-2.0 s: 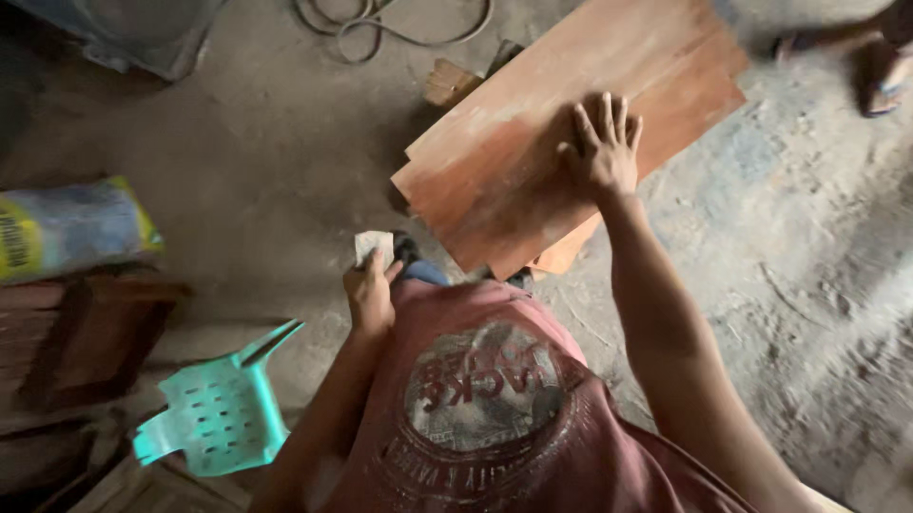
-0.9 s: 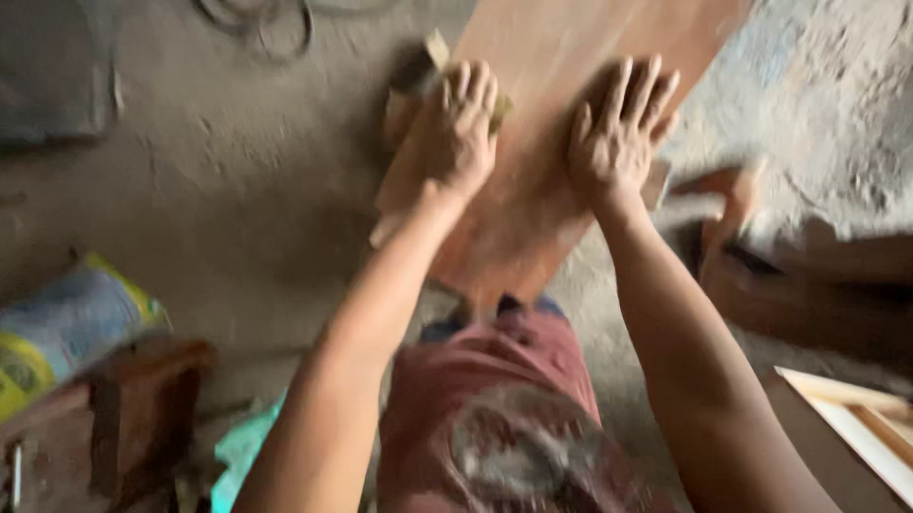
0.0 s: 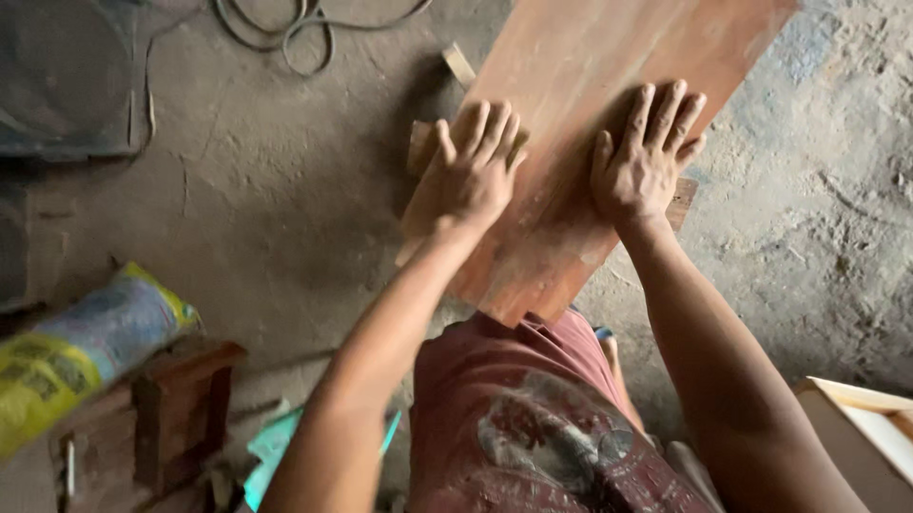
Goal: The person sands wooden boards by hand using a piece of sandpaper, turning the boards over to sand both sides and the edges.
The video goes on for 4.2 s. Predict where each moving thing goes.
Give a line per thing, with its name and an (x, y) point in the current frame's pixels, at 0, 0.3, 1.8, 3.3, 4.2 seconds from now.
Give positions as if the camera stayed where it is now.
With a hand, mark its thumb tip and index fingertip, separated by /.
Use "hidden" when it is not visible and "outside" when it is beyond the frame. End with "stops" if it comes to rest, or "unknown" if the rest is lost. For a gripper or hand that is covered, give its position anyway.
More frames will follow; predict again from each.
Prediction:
folded piece of sandpaper: (506, 143) (442, 211) (413, 161) (538, 144) (428, 249)
left hand: (499, 166)/(493, 137) (452, 216)/(454, 189) (427, 192)/(429, 160) (545, 148)/(547, 119) (432, 254)/(424, 231)

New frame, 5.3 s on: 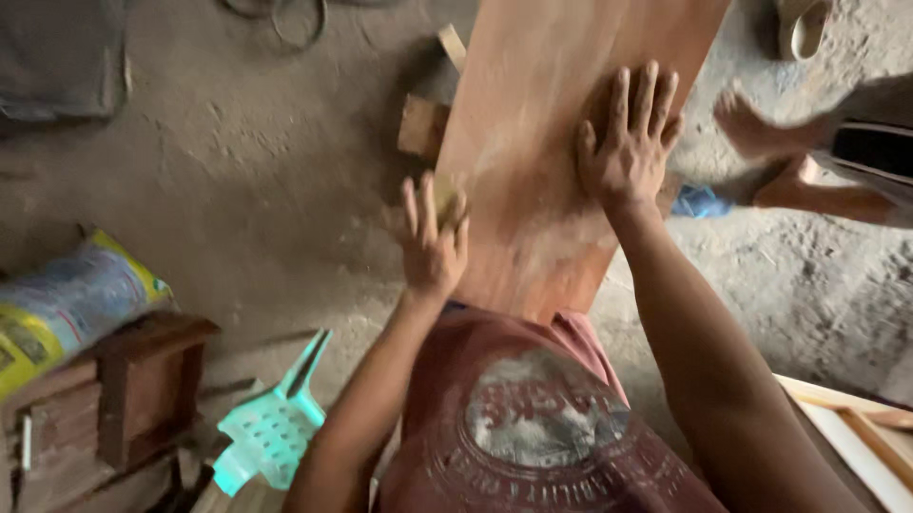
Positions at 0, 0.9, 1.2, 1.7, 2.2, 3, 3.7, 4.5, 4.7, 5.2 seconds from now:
folded piece of sandpaper: (444, 200) (455, 149) (448, 207) (439, 179) (427, 169) (425, 193) (417, 172) (441, 176) (442, 208) (476, 153)
left hand: (467, 221)/(465, 195) (480, 175)/(474, 145) (466, 218)/(466, 190) (462, 200)/(460, 177) (451, 198)/(449, 175) (440, 222)/(435, 195) (437, 204)/(437, 176) (458, 212)/(458, 188) (466, 227)/(464, 201) (490, 167)/(488, 139)

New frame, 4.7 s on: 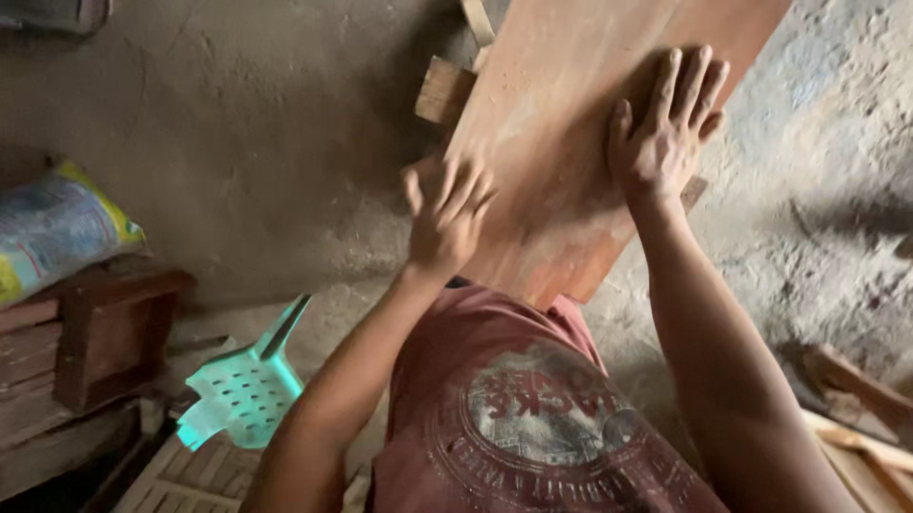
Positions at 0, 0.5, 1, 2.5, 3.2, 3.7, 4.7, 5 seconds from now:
reddish wooden board with notched corners: (599, 114) (603, 109) (608, 100) (546, 80) (615, 121) (594, 130) (617, 143) (615, 179)
folded piece of sandpaper: (465, 185) (508, 130) hidden hidden (561, 286) (575, 258) (537, 301) (592, 303)
left hand: (488, 208)/(489, 180) (521, 147)/(523, 116) (568, 52)/(573, 13) (448, 229)/(423, 220) (563, 299)/(552, 290) (486, 245)/(506, 198) (546, 25)/outside (476, 133)/(441, 89)
right hand: (620, 117)/(676, 62) (623, 112)/(678, 59) (621, 111)/(677, 55) (562, 245)/(555, 215) (554, 311)/(559, 275) (572, 265)/(571, 252) (528, 307)/(539, 286) (588, 300)/(603, 286)

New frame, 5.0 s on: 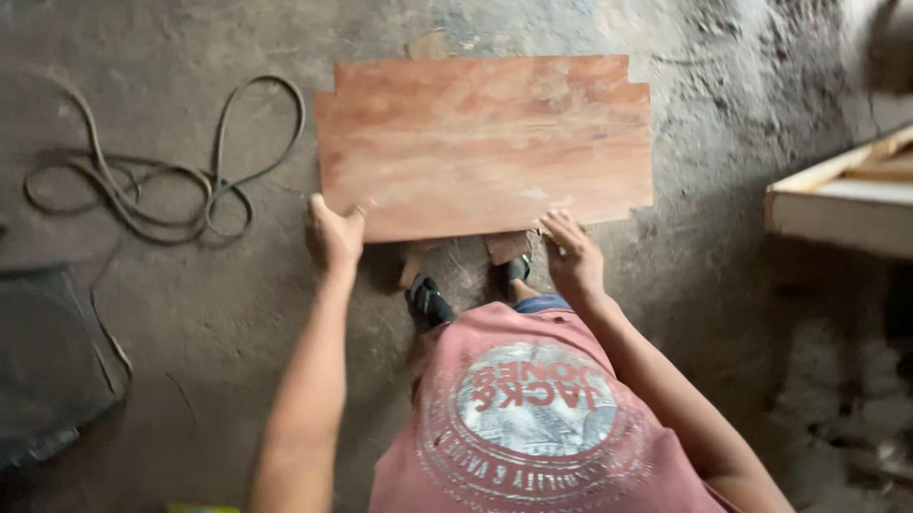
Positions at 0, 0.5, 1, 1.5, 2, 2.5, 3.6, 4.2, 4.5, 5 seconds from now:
reddish wooden board with notched corners: (482, 147) (457, 122) (448, 142) (434, 129) (430, 132) (430, 135) (430, 144) (424, 136) (425, 139) (427, 146)
folded piece of sandpaper: (549, 237) (537, 133) (487, 192) (481, 189) (536, 54) hidden hidden hidden hidden hidden
left hand: (372, 205)/(325, 203) (402, 260)/(368, 282) (417, 195)/(364, 183) (401, 171)/(343, 165) (407, 172)/(346, 170) (406, 173)/(345, 170) (414, 179)/(355, 175) (408, 174)/(352, 170) stops
right hand: (545, 237)/(545, 218) (533, 137)/(530, 119) (494, 173)/(483, 156) (503, 179)/(489, 159) (532, 105)/(516, 87) unknown

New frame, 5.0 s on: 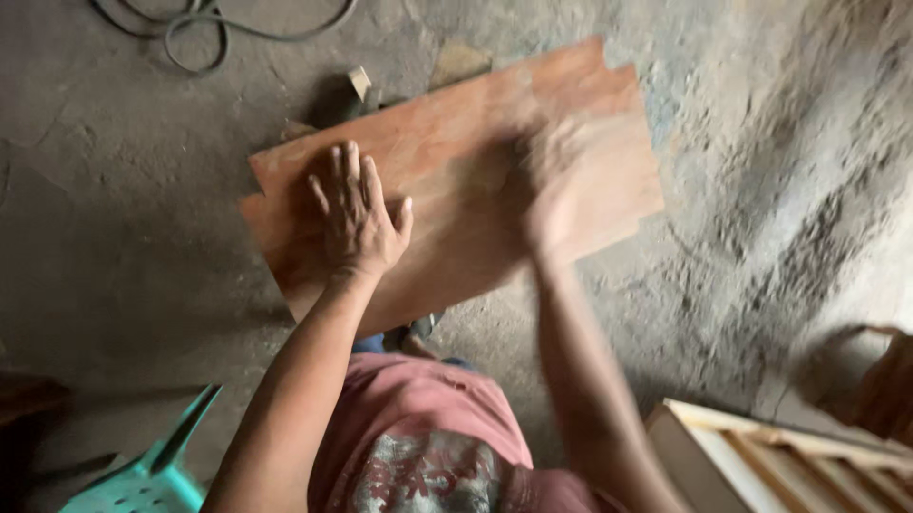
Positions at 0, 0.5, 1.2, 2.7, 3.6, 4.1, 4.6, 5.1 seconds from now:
reddish wooden board with notched corners: (451, 190) (459, 182) (462, 174) (464, 184) (464, 182) (459, 179) (459, 183) (458, 189)

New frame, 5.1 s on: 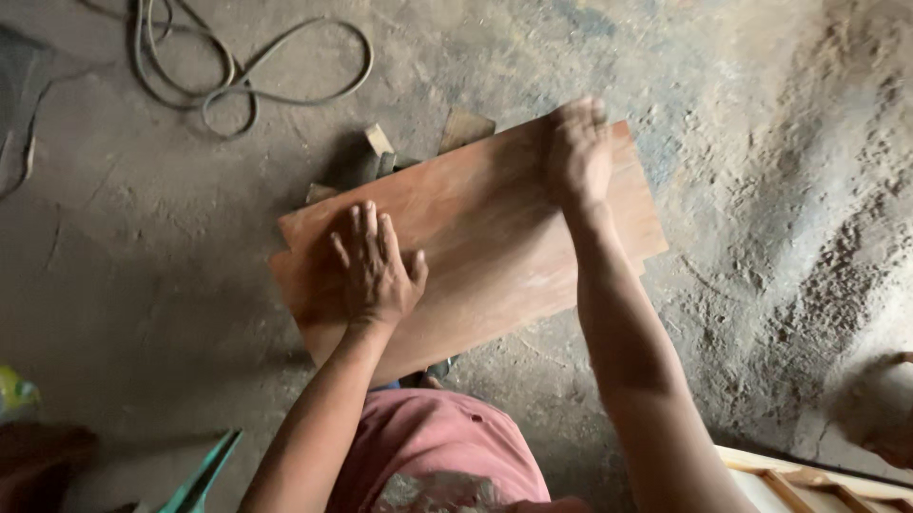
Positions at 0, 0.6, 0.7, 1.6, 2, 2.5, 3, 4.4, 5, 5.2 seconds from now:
reddish wooden board with notched corners: (468, 245) (469, 240) (466, 242) (461, 240) (462, 240) (462, 236) (466, 234) (461, 240) (417, 257) (364, 257)
folded piece of sandpaper: hidden hidden hidden (534, 156) (502, 174) (594, 138) (613, 139) (480, 297) (435, 297) (409, 287)
left hand: (418, 255)/(379, 216) (422, 248)/(383, 206) (418, 252)/(379, 211) (417, 251)/(378, 211) (416, 248)/(379, 208) (414, 245)/(375, 205) (418, 243)/(379, 203) (424, 313)/(417, 266) (450, 309)/(445, 297) (420, 298)/(401, 309)

